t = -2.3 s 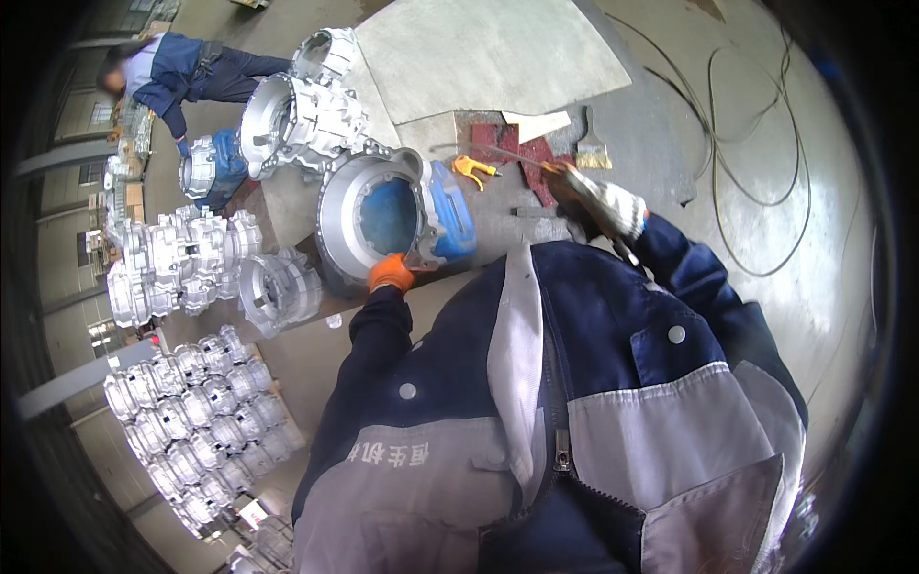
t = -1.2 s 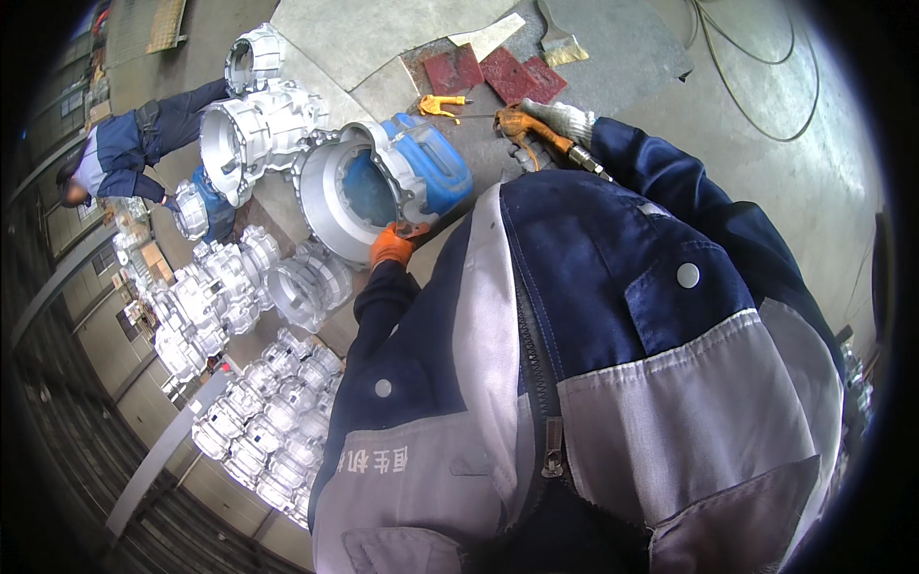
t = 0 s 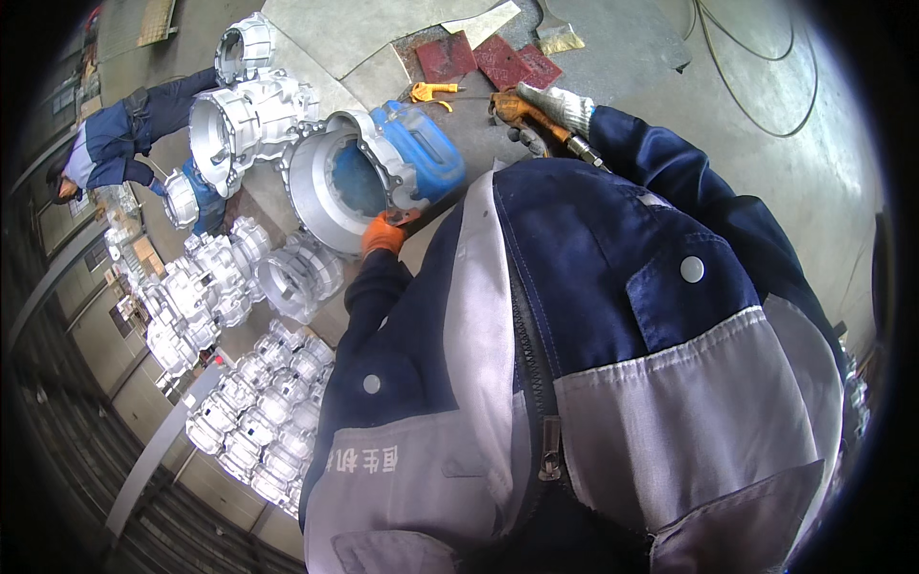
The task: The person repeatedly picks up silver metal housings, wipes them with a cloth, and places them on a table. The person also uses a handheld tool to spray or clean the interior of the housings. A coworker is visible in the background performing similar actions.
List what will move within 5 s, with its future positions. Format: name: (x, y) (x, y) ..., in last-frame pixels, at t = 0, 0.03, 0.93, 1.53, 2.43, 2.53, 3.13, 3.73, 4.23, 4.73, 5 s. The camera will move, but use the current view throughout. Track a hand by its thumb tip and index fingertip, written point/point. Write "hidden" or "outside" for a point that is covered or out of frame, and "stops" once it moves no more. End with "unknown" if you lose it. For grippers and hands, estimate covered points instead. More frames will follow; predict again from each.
orange long-nozzle spray gun: (526, 115) (525, 115) (508, 104) (545, 134) (533, 133) (532, 132) (539, 143) stops
left hand: (408, 216)/(394, 219) (407, 216)/(394, 219) (403, 211)/(393, 213) (405, 202)/(397, 203) (404, 203)/(402, 203) (403, 203)/(401, 202) (363, 207)/(356, 203) (361, 209)/(362, 208) (362, 207)/(361, 204) (369, 218)/(367, 215) (366, 213)/(366, 214)
right hand: (518, 82)/(506, 105) (517, 83)/(506, 107) (500, 75)/(494, 95) (532, 104)/(519, 125) (519, 107)/(519, 125) (518, 104)/(517, 121) (526, 115)/(522, 137) (521, 112)/(521, 140) (524, 123)/(519, 135) (526, 109)/(522, 137) (525, 120)/(517, 134)

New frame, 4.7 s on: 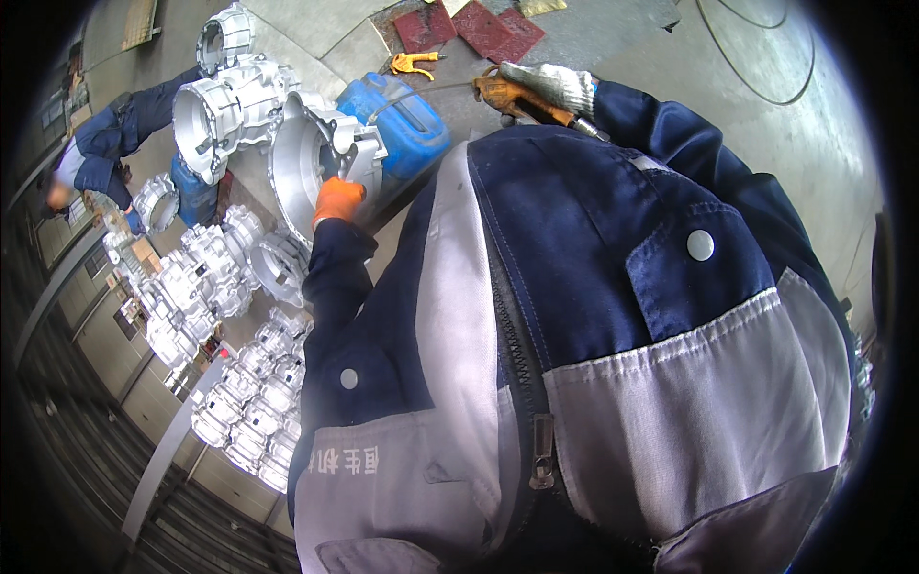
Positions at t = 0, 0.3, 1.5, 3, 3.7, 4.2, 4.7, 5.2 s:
silver metal bell housing: (323, 158) (324, 159) (336, 172) (344, 149) (330, 152) (309, 166) (280, 217) (276, 233)
orange long-nozzle spray gun: (513, 98) (512, 101) (465, 73) (514, 75) (552, 91) (502, 55) (385, 52) (263, 129)
left hand: (351, 194)/(349, 192) (348, 190)/(350, 192) (364, 226)/(355, 216) (356, 213)/(347, 212) (363, 201)/(365, 193) (302, 217)/(300, 225) (284, 241)/(276, 250) (289, 225)/(282, 240)
right hand: (501, 66)/(499, 96) (499, 77)/(493, 94) (436, 41)/(437, 71) (489, 42)/(488, 72) (529, 61)/(531, 93) (469, 12)/(446, 34) (338, 17)/(343, 38) (211, 168)/(289, 108)

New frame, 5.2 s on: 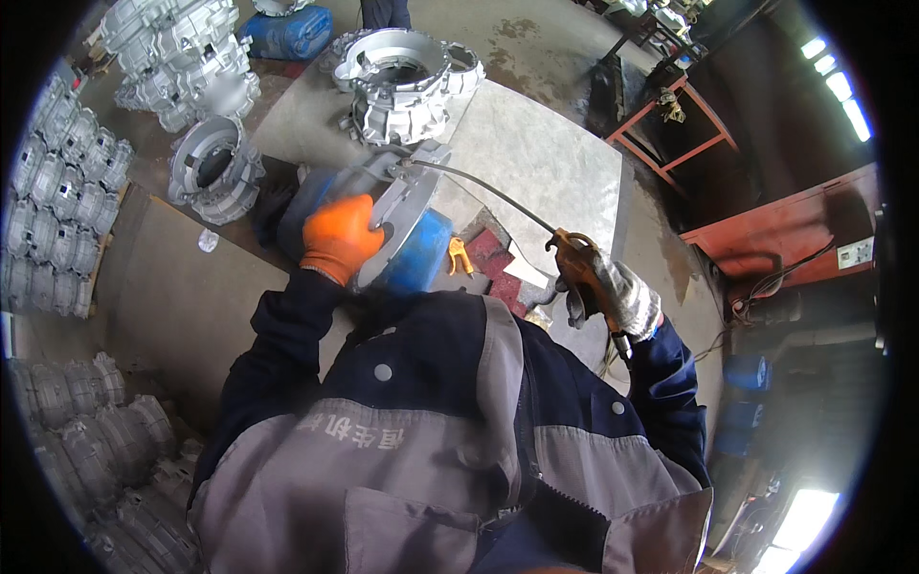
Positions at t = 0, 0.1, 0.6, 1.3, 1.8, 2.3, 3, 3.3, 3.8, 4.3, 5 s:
silver metal bell housing: (370, 208) (372, 208) (375, 208) (372, 214) (386, 195) (370, 209) (364, 214) stops
orange long-nozzle spray gun: (586, 280) (580, 277) (554, 272) (595, 326) (533, 292) (543, 291) (542, 345) (527, 350) (531, 347) (519, 352) (516, 355)
left hand: (386, 225)/(361, 215) (389, 227)/(363, 217) (384, 223)/(359, 217) (373, 202)/(354, 187) (405, 181)/(384, 147) (364, 168)/(359, 132) (361, 168)/(354, 131) (355, 163)/(349, 132) (356, 162)/(351, 131) (344, 153)/(341, 128) (352, 152)/(348, 131)
right hand: (602, 273)/(561, 267) (593, 270)/(557, 271) (574, 244)/(537, 243) (623, 304)/(575, 296) (559, 275)/(526, 266) (560, 272)/(535, 254) (560, 331)/(531, 344) (544, 341)/(517, 349) (547, 347)/(520, 346) (532, 339)/(509, 357) (528, 341)/(509, 360)

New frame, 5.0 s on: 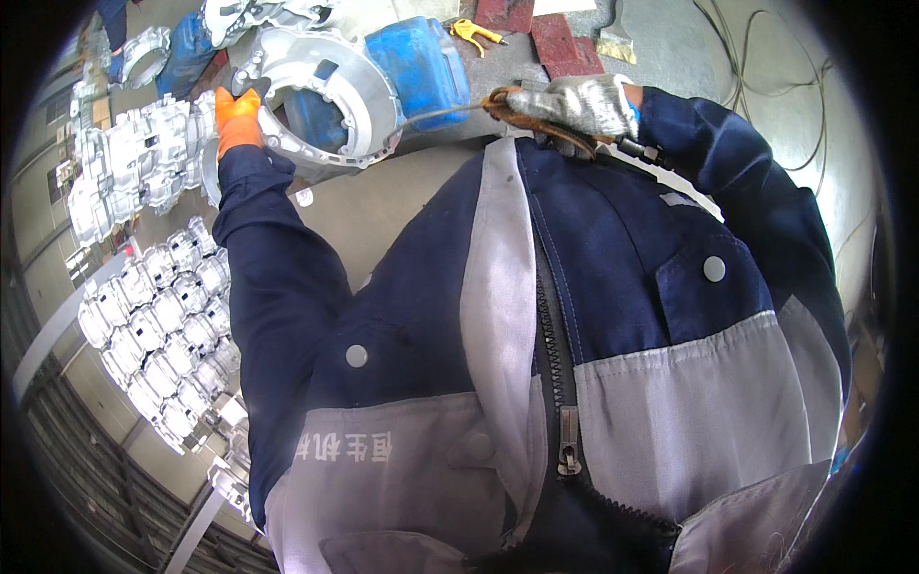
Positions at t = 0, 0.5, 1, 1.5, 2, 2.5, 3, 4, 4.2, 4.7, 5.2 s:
orange long-nozzle spray gun: (536, 119) (523, 115) (514, 97) (489, 82) (467, 51) (451, 44) (478, 49) (479, 55) (507, 58) (514, 80) (512, 76)
left hand: (260, 82)/(244, 74) (264, 82)/(247, 76) (266, 85)/(244, 71) (265, 91)/(242, 73) (265, 92)/(242, 75) (267, 92)/(240, 74) (267, 90)/(240, 74) (270, 100)/(253, 84) stops
right hand: (530, 94)/(538, 128) (492, 77)/(505, 108) (459, 66)/(476, 94) (467, 61)/(487, 96) (446, 37)/(464, 69) (430, 22)/(445, 59) (463, 31)/(475, 63) (438, 32)/(435, 39) (505, 27)/(482, 49) (514, 41)/(489, 59) (513, 39)/(489, 58)

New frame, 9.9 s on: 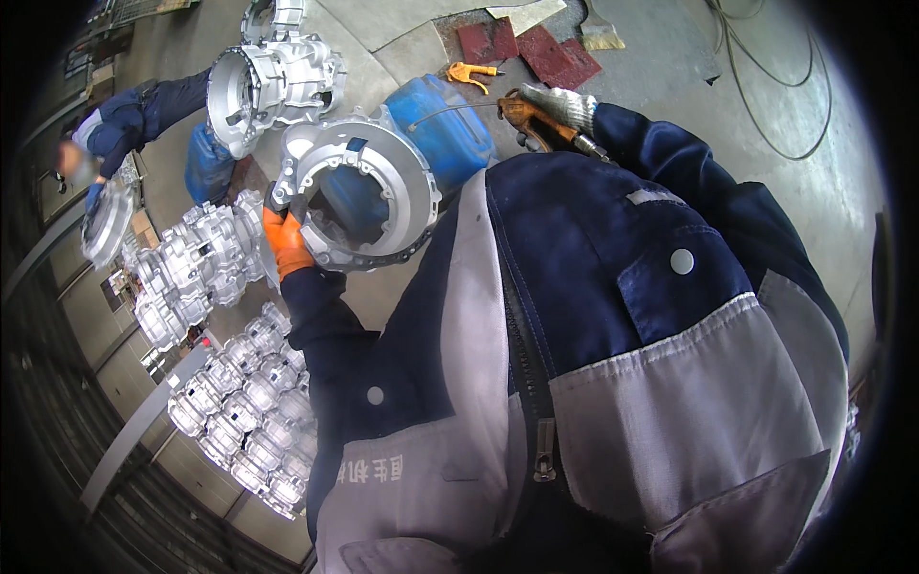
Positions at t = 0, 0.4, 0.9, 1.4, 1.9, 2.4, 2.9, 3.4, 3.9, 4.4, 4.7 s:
orange long-nozzle spray gun: (533, 119) (536, 127) (533, 130) (497, 87) (584, 139) (588, 135) (580, 141) (576, 142) stops
right hand: (515, 85)/(506, 109) (517, 99)/(510, 119) (514, 97)/(506, 117) (482, 52)/(471, 86) (555, 96)/(578, 154) (561, 107)/(555, 131) (569, 149)/(552, 137) (558, 140)/(546, 137) (565, 150)/(544, 133) (569, 152)/(547, 133) (559, 154)/(534, 135)

